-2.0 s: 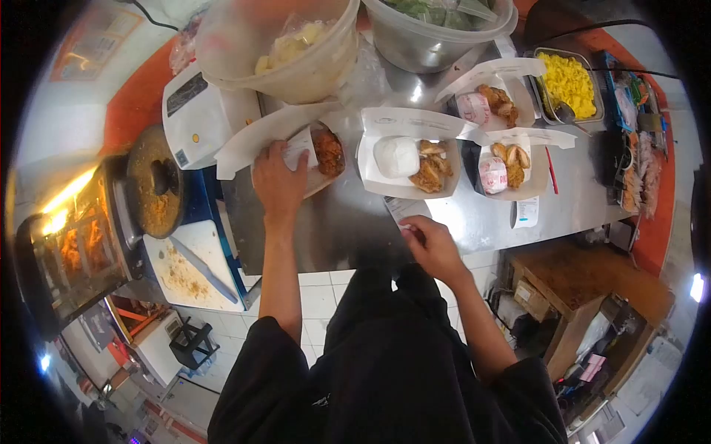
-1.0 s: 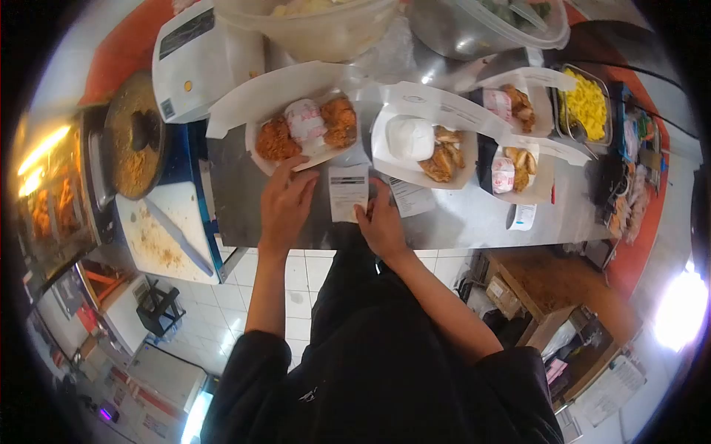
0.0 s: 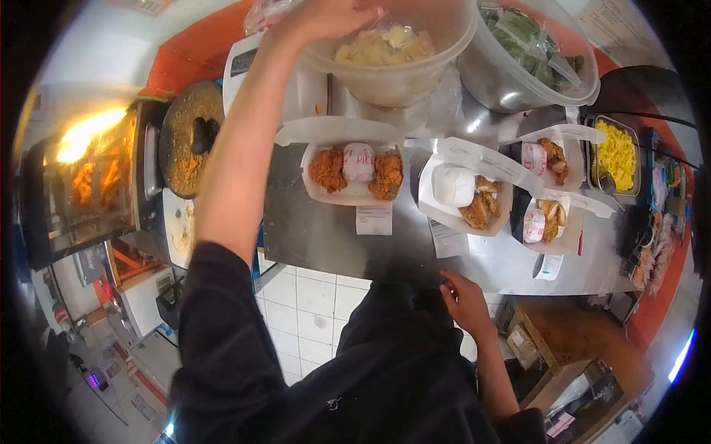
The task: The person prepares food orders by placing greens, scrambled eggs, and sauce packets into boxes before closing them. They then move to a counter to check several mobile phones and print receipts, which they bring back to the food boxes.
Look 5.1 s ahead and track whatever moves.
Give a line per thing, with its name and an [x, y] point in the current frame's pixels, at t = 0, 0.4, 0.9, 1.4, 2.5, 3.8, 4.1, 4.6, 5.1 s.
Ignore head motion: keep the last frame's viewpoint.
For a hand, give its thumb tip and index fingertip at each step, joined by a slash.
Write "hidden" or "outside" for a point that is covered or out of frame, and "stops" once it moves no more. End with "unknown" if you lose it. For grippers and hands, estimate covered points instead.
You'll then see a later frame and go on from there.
small bag of greens: hidden hidden hidden hidden hidden [548, 235] [554, 222] stops
small bag of greens: hidden hidden hidden hidden hidden [467, 206] [475, 189] stops
small bag of greens: hidden hidden hidden hidden hidden [404, 228] [388, 193] [442, 112] [508, 12]
left hand: [368, 18]/[365, 8] [352, 66]/[363, 62] outside [350, 182]/[355, 173] outside [473, 224]/[474, 216] [465, 198]/[468, 181] [566, 32]/[560, 14] [626, 104]/[625, 87]
right hand: [443, 288]/[443, 275] [466, 295]/[468, 284] [481, 299]/[482, 289] [491, 304]/[491, 292] [578, 314]/[579, 304] [579, 245]/[580, 231] [592, 260]/[595, 246] [579, 294]/[579, 285] [574, 297]/[575, 287]

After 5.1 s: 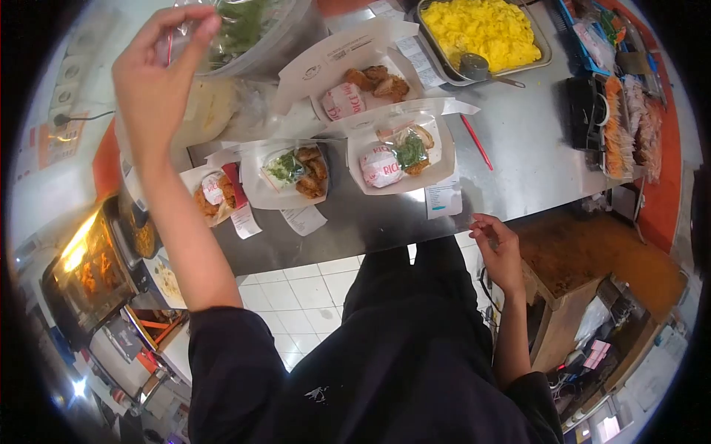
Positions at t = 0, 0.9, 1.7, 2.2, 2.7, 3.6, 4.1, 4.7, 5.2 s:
small bag of greens: [183, 39] hidden [364, 93] stops
red pen: [477, 142] [477, 142] [469, 137] [495, 169] [487, 186] [475, 182] stops
left hand: [211, 27]/[209, 11] [368, 271]/[377, 257] [421, 249]/[422, 228] [429, 296]/[425, 279] [386, 320]/[388, 311] [421, 271]/[416, 268] [402, 290]/[396, 281] [469, 292]/[462, 284] [445, 321]/[437, 313]
right hand: [476, 230]/[475, 216] [408, 420]/[365, 392] [478, 151]/[481, 141] [502, 180]/[496, 169] [492, 199]/[488, 183] [488, 200]/[489, 171] [640, 173]/[640, 173] [625, 125]/[633, 121] [645, 132]/[647, 124]

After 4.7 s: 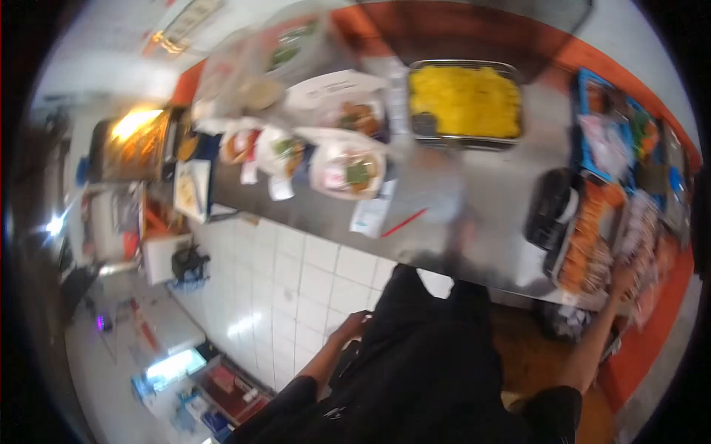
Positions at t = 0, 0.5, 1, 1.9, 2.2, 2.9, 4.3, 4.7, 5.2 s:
small clear zip bag: hidden hidden hidden hidden hidden hidden [610, 254] [576, 262] [644, 249]
left hand: [372, 321]/[373, 313] [346, 337]/[346, 329] [313, 309]/[316, 304] [316, 292]/[319, 285] [340, 309]/[343, 301] [325, 331]/[329, 327] [597, 258]/[601, 240] [573, 263]/[576, 249] [644, 250]/[647, 246]
right hand: [623, 252]/[636, 252] [628, 256]/[636, 249] [345, 172]/[345, 162] [626, 260]/[627, 266] [607, 251]/[608, 252] [293, 204]/[300, 197] [623, 261]/[634, 246] [590, 272]/[582, 266] [641, 260]/[637, 262]

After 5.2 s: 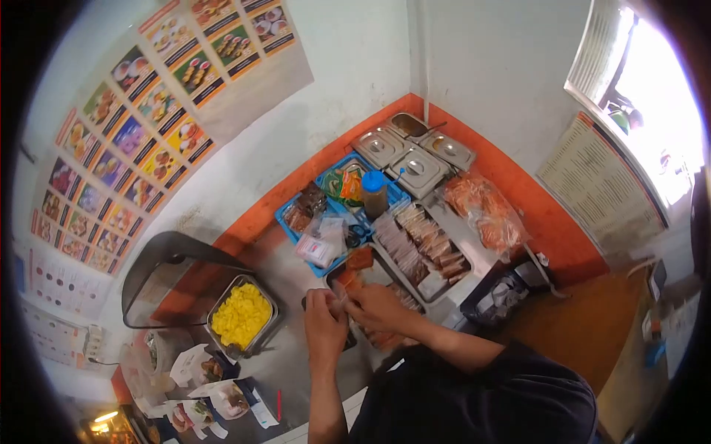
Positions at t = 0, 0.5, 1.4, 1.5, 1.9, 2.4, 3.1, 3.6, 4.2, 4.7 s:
small clear zip bag: [339, 300] [365, 271] [332, 204] [338, 202] [343, 199] [340, 197] [338, 257] [337, 305] [306, 377] [232, 427]
squeeze bottle with blue cap: [375, 194] [375, 194] [370, 144] [378, 137] [376, 124] [377, 143] [380, 199] [381, 193] stops
left hand: [336, 303]/[330, 302] [363, 266]/[352, 247] [338, 198]/[313, 169] [345, 197]/[321, 170] [349, 185]/[328, 164] [345, 183]/[318, 158] [341, 235]/[314, 205] [370, 304]/[337, 252] [263, 414]/[249, 409] outside/[190, 442]
right hand: [346, 306]/[355, 303] [374, 241]/[376, 231] [378, 153]/[336, 136] [383, 151]/[341, 133] [380, 136]/[363, 125] [384, 154]/[348, 135] [381, 204]/[395, 176] [386, 303]/[365, 276] [281, 402]/[275, 398] outside/[200, 441]

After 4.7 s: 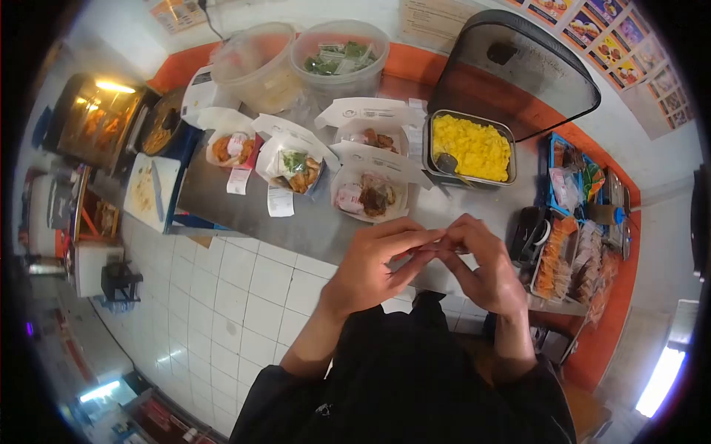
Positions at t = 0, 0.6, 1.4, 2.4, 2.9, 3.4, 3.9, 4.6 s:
small clear zip bag: [435, 245] [415, 140] [389, 138] stops
metal serving scoop: [447, 163] [452, 157] [460, 149] [441, 157] [446, 160] [415, 131] [418, 133] [441, 145]
portion of scrambled egg: hidden hidden hidden hidden [445, 158] [412, 130] [392, 154] [392, 154]
left hand: [428, 255]/[444, 235] [332, 189]/[332, 177] [453, 208]/[438, 181] [452, 200]/[436, 168] [455, 201]/[439, 171] [396, 180]/[401, 157] [409, 198]/[414, 176] [457, 198]/[435, 173]
right hand: [444, 257]/[446, 244] [418, 126]/[419, 122] [470, 173]/[467, 158] [453, 174]/[453, 174] [466, 166]/[461, 170] [436, 148]/[431, 143] [437, 149]/[430, 143] [450, 163]/[442, 153]

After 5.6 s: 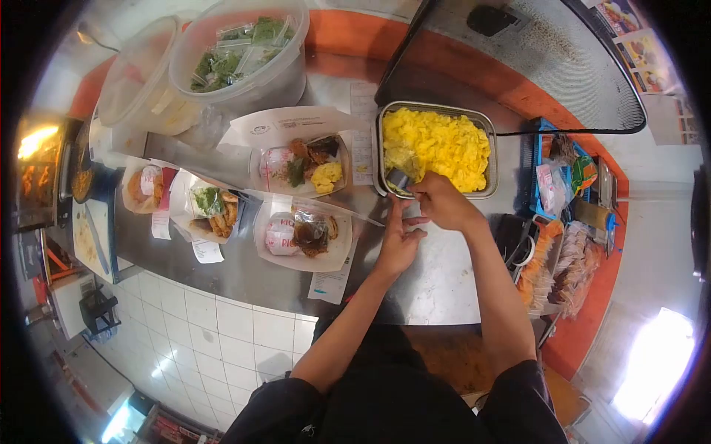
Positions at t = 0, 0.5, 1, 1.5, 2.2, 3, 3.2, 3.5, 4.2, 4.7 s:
metal serving scoop: [399, 180] [420, 161] [350, 243] [345, 243] [409, 178] [397, 178] [398, 176] [412, 171] [265, 202] [211, 204]
portion of scrambled egg: hidden [419, 159] [346, 244] [330, 253] stops
portion of scrambled egg: hidden hidden hidden hidden hidden hidden [397, 178] [411, 171] [262, 204] [212, 219]
left hand: [421, 231]/[392, 189] [415, 273]/[417, 241] [326, 329]/[323, 332] [350, 356]/[347, 351] [410, 243]/[385, 208] [420, 226]/[387, 188] [422, 227]/[387, 187] [420, 227]/[385, 189] [312, 326]/[313, 302] [222, 316]/[217, 295]
right hand: [420, 200]/[410, 190] [446, 187]/[439, 177] [370, 277]/[365, 268] [366, 275]/[361, 263] [420, 209]/[417, 195] [415, 194]/[412, 188] [424, 187]/[418, 181] [433, 190]/[428, 184] [305, 221]/[297, 211] [232, 230]/[228, 218]

